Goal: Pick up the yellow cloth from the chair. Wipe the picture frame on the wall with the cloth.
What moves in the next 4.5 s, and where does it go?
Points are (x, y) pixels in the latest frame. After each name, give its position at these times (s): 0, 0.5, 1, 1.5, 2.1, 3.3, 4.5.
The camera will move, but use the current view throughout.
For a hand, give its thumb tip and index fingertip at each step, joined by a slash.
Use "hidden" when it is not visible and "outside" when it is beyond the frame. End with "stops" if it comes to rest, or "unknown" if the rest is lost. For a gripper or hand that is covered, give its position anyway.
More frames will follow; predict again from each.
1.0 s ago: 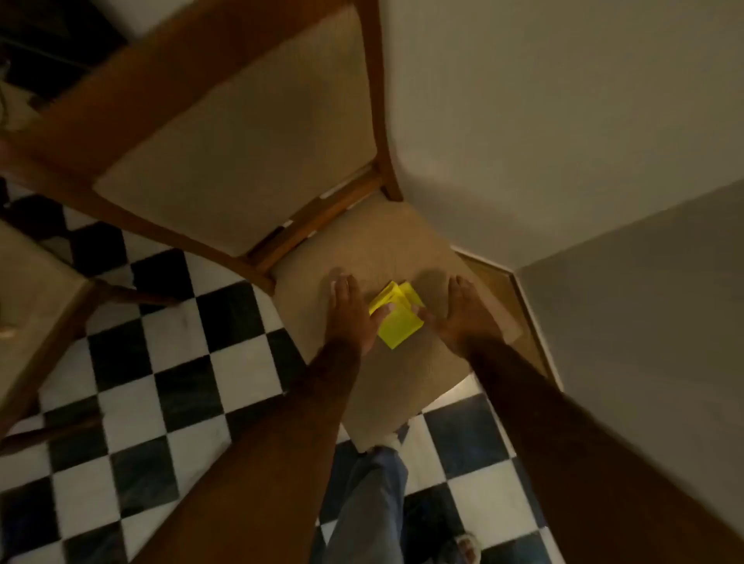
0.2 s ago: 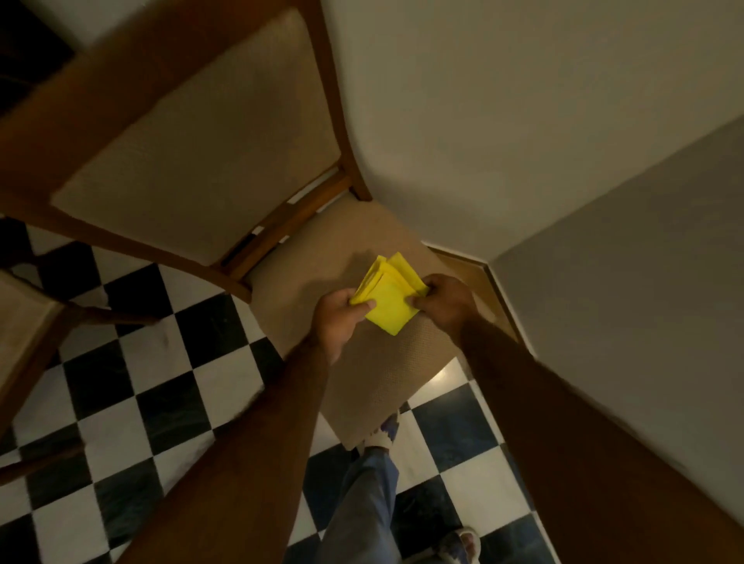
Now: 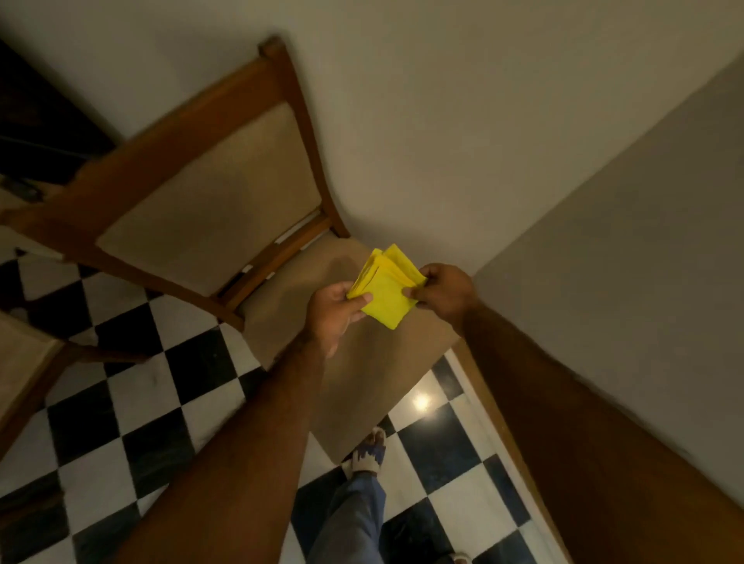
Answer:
folded yellow cloth: (387, 287) (609, 173) hidden hidden hidden hidden hidden
left hand: (369, 300)/(366, 294) (558, 194)/(531, 176) unknown
right hand: (403, 296)/(412, 289) (663, 189)/(681, 182) unknown

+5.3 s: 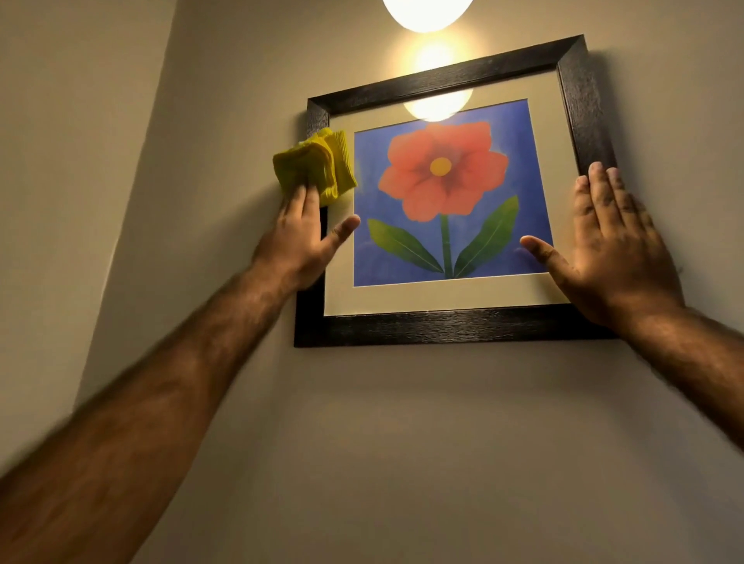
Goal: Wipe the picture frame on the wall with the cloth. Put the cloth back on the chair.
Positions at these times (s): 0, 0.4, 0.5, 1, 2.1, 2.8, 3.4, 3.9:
folded yellow cloth: (315, 166) (316, 252) (319, 258) (313, 261) outside hidden hidden hidden
left hand: (351, 227)/(308, 194) (315, 279)/(303, 275) (304, 269)/(298, 265) (303, 269)/(286, 275) outside unknown
right hand: (531, 237)/(594, 175) (532, 236)/(593, 175) (533, 235)/(594, 175) (532, 237)/(593, 176) outside/(7, 489) unknown

